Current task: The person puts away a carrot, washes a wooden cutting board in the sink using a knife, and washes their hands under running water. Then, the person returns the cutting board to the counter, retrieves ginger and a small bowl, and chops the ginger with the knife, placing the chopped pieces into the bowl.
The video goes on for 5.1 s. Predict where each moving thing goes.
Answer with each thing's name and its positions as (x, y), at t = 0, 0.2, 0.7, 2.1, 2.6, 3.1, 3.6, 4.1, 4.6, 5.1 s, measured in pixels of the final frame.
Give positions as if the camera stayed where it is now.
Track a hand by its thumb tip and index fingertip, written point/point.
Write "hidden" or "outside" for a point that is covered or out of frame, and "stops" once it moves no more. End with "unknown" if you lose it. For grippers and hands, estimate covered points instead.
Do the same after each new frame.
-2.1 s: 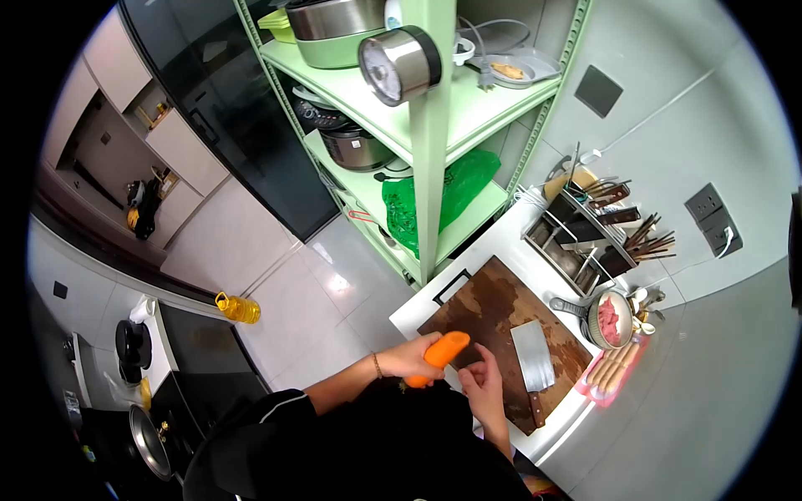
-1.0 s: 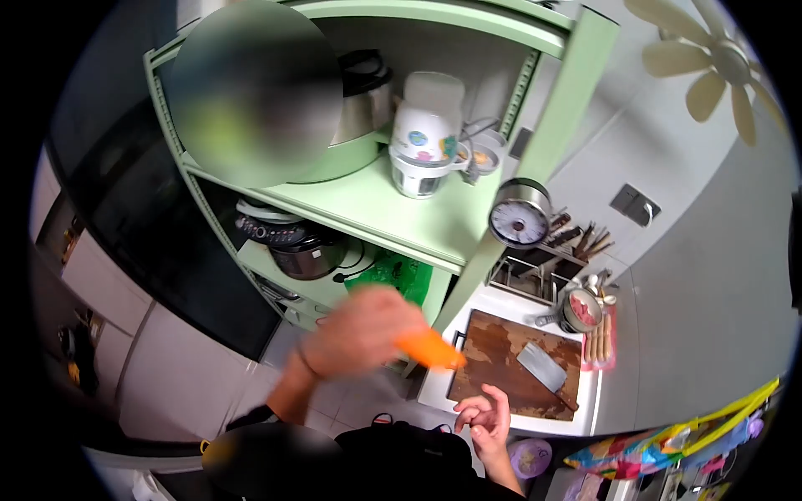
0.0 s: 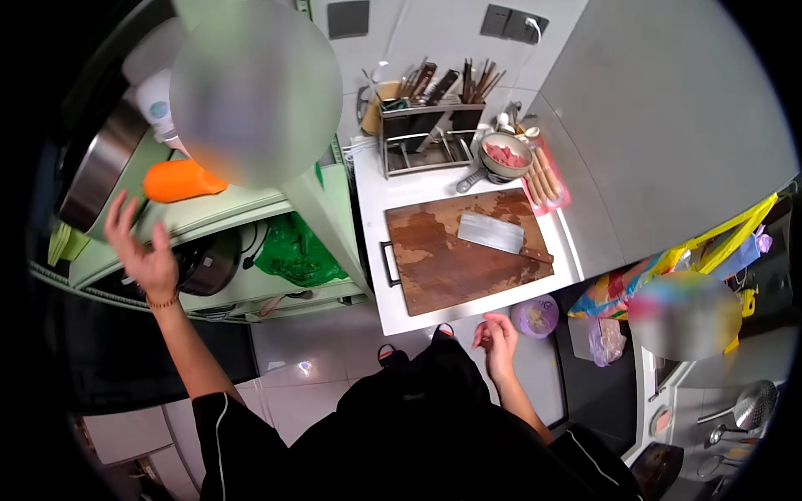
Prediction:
wooden cutting board: (466, 248) (466, 248) (476, 242) (482, 333) (529, 395) (653, 429) (696, 372) (714, 341) (712, 334) (702, 329)
cleaver with wooden handle: (497, 235) (497, 235) (501, 230) (514, 325) (565, 389) (672, 418) (730, 375) (718, 361) (710, 312) (707, 294)
left hand: (153, 219)/(132, 198) (229, 294)/(211, 292) (379, 278)/(376, 270) (385, 331)/(387, 340) (429, 374)/(434, 367) (602, 421)/(614, 411) (673, 381)/(677, 374) (706, 338)/(705, 336) (700, 344)/(700, 336) (690, 343)/(690, 338)
right hand: (491, 320)/(485, 317) (521, 304)/(532, 295) (536, 258)/(540, 245) (535, 362)/(545, 354) (562, 436)/(573, 429) (654, 453)/(662, 450) (710, 403)/(708, 405) (705, 386)/(705, 380) (704, 324)/(705, 318) (702, 300)/(699, 298)

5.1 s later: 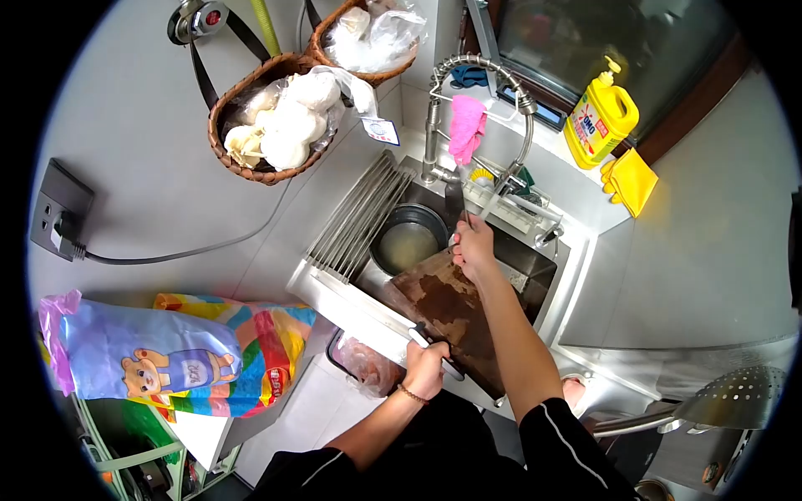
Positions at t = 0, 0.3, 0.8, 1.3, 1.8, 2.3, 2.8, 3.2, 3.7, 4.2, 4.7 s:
wooden cutting board: (454, 311) (462, 304) (465, 309) (455, 318) (457, 320) (457, 314) (457, 316) (448, 319) (435, 330) (402, 304) (407, 293)
cleaver with wooden handle: (457, 204) (477, 226) (469, 263) (443, 238) (467, 269) (485, 276) (480, 313) (474, 331) (501, 333) (456, 352) (440, 259)
left hand: (447, 348)/(446, 335) (450, 347)/(449, 331) (455, 354)/(455, 334) (444, 356)/(446, 343) (446, 358)/(449, 340) (441, 360)/(442, 336) (450, 369)/(443, 345) (445, 364)/(444, 345) (393, 398)/(401, 366) (384, 388)/(386, 361) (400, 374)/(396, 350)
right hand: (458, 222)/(458, 215) (484, 261)/(487, 242) (483, 318)/(483, 295) (465, 292)/(460, 269) (488, 307)/(482, 300) (511, 318)/(505, 296) (488, 341)/(487, 332) (498, 365)/(494, 351) (526, 385)/(524, 365) (476, 399)/(472, 378) (452, 289)/(451, 279)

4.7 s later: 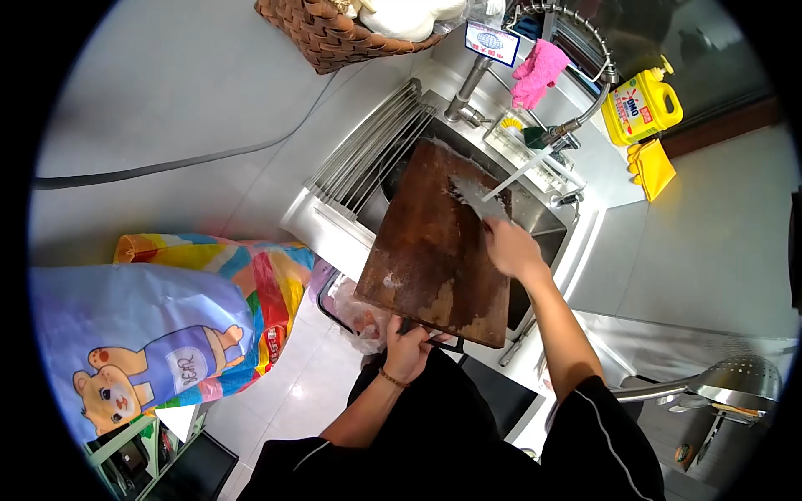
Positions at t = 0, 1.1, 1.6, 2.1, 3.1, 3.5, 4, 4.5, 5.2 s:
wooden cutting board: (441, 238) (433, 229) (430, 241) (428, 249) (424, 237) (426, 234) (429, 237) (426, 241) (438, 251)
cleaver with wooden handle: (482, 204) (497, 291) (492, 267) (490, 254) (474, 188) (505, 322) (516, 314) (501, 221) (503, 305)
left hand: (428, 332)/(424, 304) (426, 320)/(421, 292) (421, 330)/(415, 301) (417, 343)/(412, 313) (418, 314)/(413, 290) (421, 317)/(413, 290) (420, 317)/(412, 294) (418, 316)/(409, 290) (423, 329)/(420, 302)
right hand: (494, 239)/(490, 227) (519, 334)/(514, 316) (516, 311)/(508, 291) (515, 296)/(510, 281) (493, 219)/(490, 206) (526, 373)/(521, 349) (541, 367)/(535, 346) (515, 249)/(510, 236) (543, 363)/(531, 340)

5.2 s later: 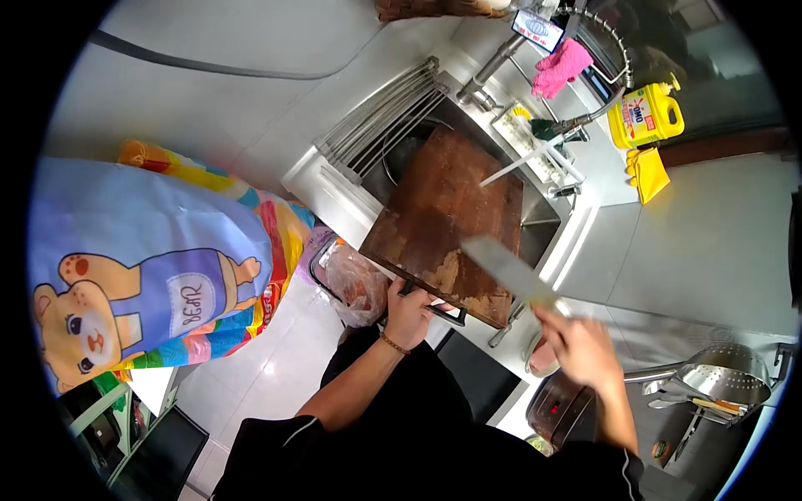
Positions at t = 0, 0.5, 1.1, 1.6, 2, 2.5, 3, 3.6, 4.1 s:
wooden cutting board: (451, 218) (453, 207) (454, 204) (458, 202) (456, 206) (456, 203) (455, 201) (448, 210) (450, 216)
cleaver with wooden handle: (514, 276) (494, 207) (499, 262) (542, 317) (486, 178) (523, 337) (526, 232) (498, 214) (498, 195)
left hand: (430, 296)/(429, 268) (432, 281)/(430, 252) (421, 277)/(420, 246) (420, 277)/(421, 246) (421, 281)/(423, 251) (424, 276)/(424, 244) (423, 277)/(421, 246) (414, 293)/(415, 265) (418, 299)/(419, 270)
right hand: (550, 335)/(538, 312) (523, 252)/(513, 232) (539, 305)/(523, 286) (571, 370)/(561, 351) (497, 212)/(491, 198) (540, 389)/(535, 368) (543, 276)/(536, 258) (518, 256)/(510, 241) (509, 233)/(501, 218)

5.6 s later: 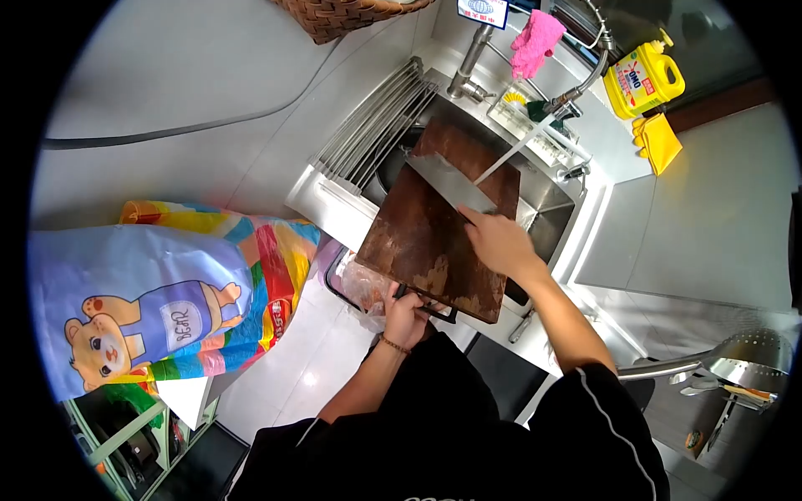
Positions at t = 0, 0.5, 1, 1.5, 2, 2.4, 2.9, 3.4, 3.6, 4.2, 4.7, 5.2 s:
wooden cutting board: (446, 215) (449, 211) (452, 217) (463, 214) (459, 289) (447, 339) (360, 465) outside outside (178, 492) (165, 389) (162, 369)
cleaver with wooden handle: (455, 188) (467, 232) (478, 148) (490, 167) (531, 159) (520, 186) (518, 225) (515, 257) (505, 300) (448, 320) (388, 437) (151, 397)
left hand: (421, 300)/(419, 277) (421, 302)/(421, 275) (423, 301)/(420, 276) (416, 294)/(416, 267) (386, 388)/(381, 343) (375, 462)/(354, 404) outside/(292, 490) outside outside outside (164, 415)/(167, 415) (162, 392)/(161, 394)
right hand: (473, 229)/(466, 213) (504, 292)/(493, 269) (486, 176)/(483, 170) (492, 213)/(495, 193) (512, 202)/(509, 196) (506, 205)/(505, 210) (538, 243)/(533, 224) (546, 291)/(549, 266) (533, 337)/(538, 311) (495, 347)/(503, 325) (412, 445)/(415, 434) (189, 393)/(179, 381)

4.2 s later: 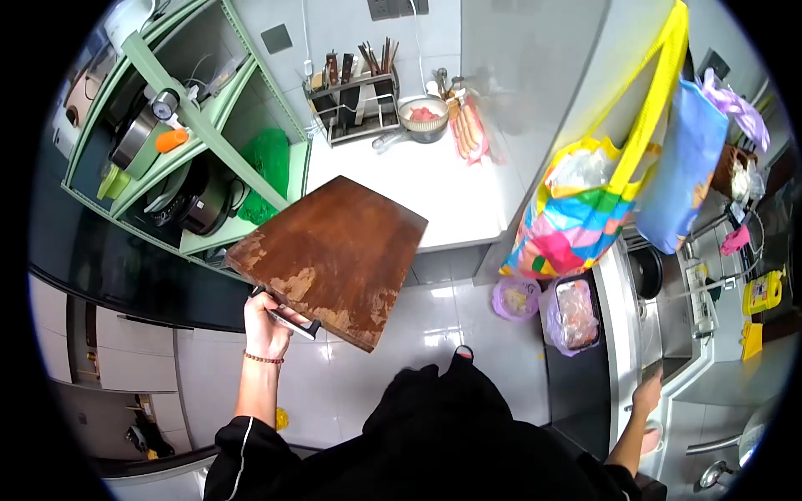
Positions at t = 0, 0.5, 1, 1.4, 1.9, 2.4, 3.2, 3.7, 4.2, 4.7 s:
wooden cutting board: (335, 257) (366, 209) (374, 198) (384, 193) (475, 194) hidden hidden hidden hidden hidden
cleaver with wooden handle: (650, 341) (602, 381) (381, 191) (375, 167) (468, 187) hidden hidden hidden hidden hidden
left hand: (275, 296)/(276, 291) (304, 221)/(307, 224) (319, 210)/(309, 211) (314, 205)/(310, 201) (538, 280)/(518, 306) (689, 282)/(686, 290) (681, 301)/(677, 305) (663, 304)/(665, 301) (669, 310)/(671, 309) (688, 343)/(685, 342)
right hand: (653, 378)/(660, 370) (587, 410)/(603, 397) (419, 234)/(422, 218) (406, 210)/(403, 203) (672, 345)/(666, 342) (689, 283)/(682, 282) (683, 289)/(680, 289) (685, 291)/(687, 289) (692, 290)/(692, 288) (724, 337)/(720, 338)

